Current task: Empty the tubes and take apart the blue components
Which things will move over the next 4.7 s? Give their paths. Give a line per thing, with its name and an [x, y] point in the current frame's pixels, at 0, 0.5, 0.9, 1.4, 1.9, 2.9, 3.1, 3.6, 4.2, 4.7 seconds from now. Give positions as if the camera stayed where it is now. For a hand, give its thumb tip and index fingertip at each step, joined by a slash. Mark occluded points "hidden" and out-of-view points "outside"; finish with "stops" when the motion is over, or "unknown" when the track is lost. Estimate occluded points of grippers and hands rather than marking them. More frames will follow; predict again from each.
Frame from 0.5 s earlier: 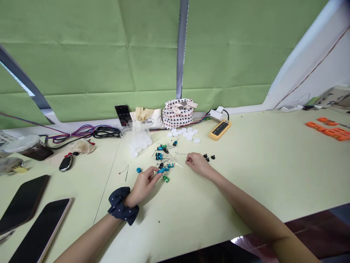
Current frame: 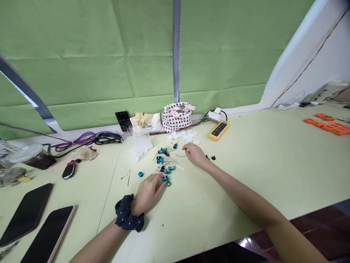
blue component with wire leads: [175, 145] [174, 147] [177, 148] [180, 146] [180, 148] [177, 146] [178, 145] [167, 156] [165, 177] [162, 175]
left hand: [164, 183]/[165, 179] [162, 180]/[165, 176] [162, 180]/[165, 177] [162, 180]/[165, 177] [162, 180]/[166, 178] [162, 181]/[166, 178] [162, 180]/[165, 178] [161, 175]/[161, 168] [162, 176]/[164, 178] [161, 174]/[163, 176]
right hand: [188, 151]/[183, 151] [175, 149]/[173, 148] [176, 147]/[177, 146] [180, 148]/[181, 146] [179, 144]/[183, 145] [176, 143]/[178, 143] [178, 142]/[179, 143] [168, 155]/[168, 155] [166, 175]/[169, 175] [165, 172]/[167, 165]

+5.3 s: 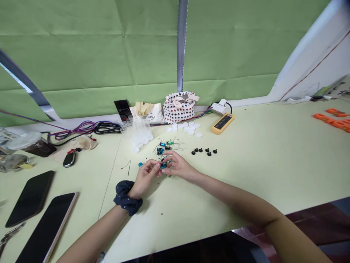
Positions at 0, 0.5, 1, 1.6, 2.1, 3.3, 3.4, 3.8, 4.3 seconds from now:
right hand: [163, 170]/[164, 158] [165, 162]/[165, 166] [166, 165]/[165, 157] [165, 167]/[165, 157] [165, 164]/[165, 167] [164, 171]/[165, 170] [162, 174]/[163, 165] [166, 168]/[167, 156] [165, 160]/[165, 165]

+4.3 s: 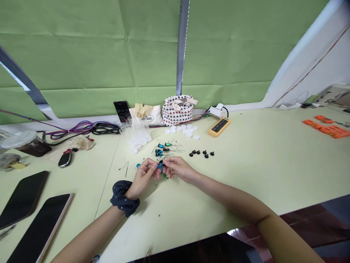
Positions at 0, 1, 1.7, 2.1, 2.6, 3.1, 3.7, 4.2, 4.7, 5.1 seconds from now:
blue component with wire leads: [161, 145] [161, 145] [161, 145] [161, 145] [168, 142] [169, 157] [163, 167] stops
small black cap: hidden [168, 161] hidden hidden [190, 158] stops
left hand: [158, 164]/[157, 167] [153, 160]/[152, 165] [166, 179]/[172, 176] [164, 180]/[174, 171] [158, 179]/[174, 170] [160, 170]/[160, 157] [162, 173]/[165, 166] [161, 171]/[164, 167] stops
right hand: [164, 161]/[164, 165] [166, 164]/[171, 161] [184, 153]/[182, 151] [164, 150]/[163, 149] [169, 139]/[169, 140] [169, 153]/[173, 156] [165, 167]/[168, 166] [165, 167]/[164, 158] [165, 169]/[164, 162] [166, 166]/[165, 154]

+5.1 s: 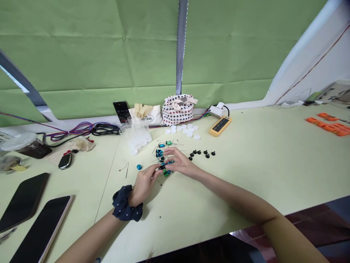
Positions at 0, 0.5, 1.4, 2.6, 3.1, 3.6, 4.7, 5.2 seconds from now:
right hand: [167, 167]/[165, 155] [165, 164]/[165, 168] [166, 164]/[165, 167] [165, 173]/[163, 158] [166, 162]/[167, 167] [166, 166]/[167, 159] [187, 162]/[187, 163] [172, 144]/[168, 141]

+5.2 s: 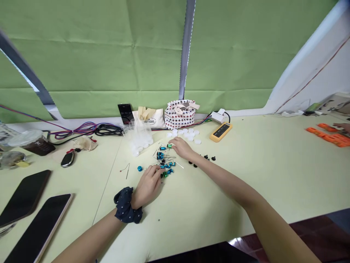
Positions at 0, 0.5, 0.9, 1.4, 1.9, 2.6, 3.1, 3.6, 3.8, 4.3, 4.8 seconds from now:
green component with wire leads: [170, 145] [175, 136] [170, 173] [168, 172] stops
left hand: [159, 177]/[167, 171] [159, 173]/[162, 164] [170, 178]/[172, 172] [166, 177]/[168, 171] stops
right hand: [174, 147]/[169, 144] [176, 141]/[171, 140] [175, 171]/[175, 171] [171, 173]/[169, 166] [173, 166]/[171, 170] [172, 171]/[172, 172] [173, 165]/[170, 166] [172, 170]/[170, 171] [172, 165]/[169, 170] [171, 172]/[168, 165] [173, 164]/[171, 171]

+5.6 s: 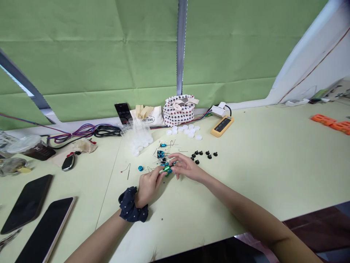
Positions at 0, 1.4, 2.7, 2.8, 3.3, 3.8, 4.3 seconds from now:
green component with wire leads: [167, 169] [170, 173] [148, 177] [146, 179] [146, 175] stops
blue component with wire leads: [163, 145] [163, 145] [163, 145] [163, 145] [160, 143] [170, 171] [172, 176]
small black cap: hidden [174, 170] [205, 163] stops
left hand: [164, 174]/[165, 169] [167, 172]/[164, 182] [142, 180]/[139, 186] [139, 181]/[137, 187] [135, 176]/[138, 179] [172, 177]/[172, 173] [173, 180]/[172, 183]
right hand: [172, 168]/[168, 161] [178, 171]/[174, 174] [201, 165]/[202, 166] [201, 159]/[199, 159] [162, 147]/[161, 146] [171, 167]/[172, 170] [176, 179]/[172, 174]

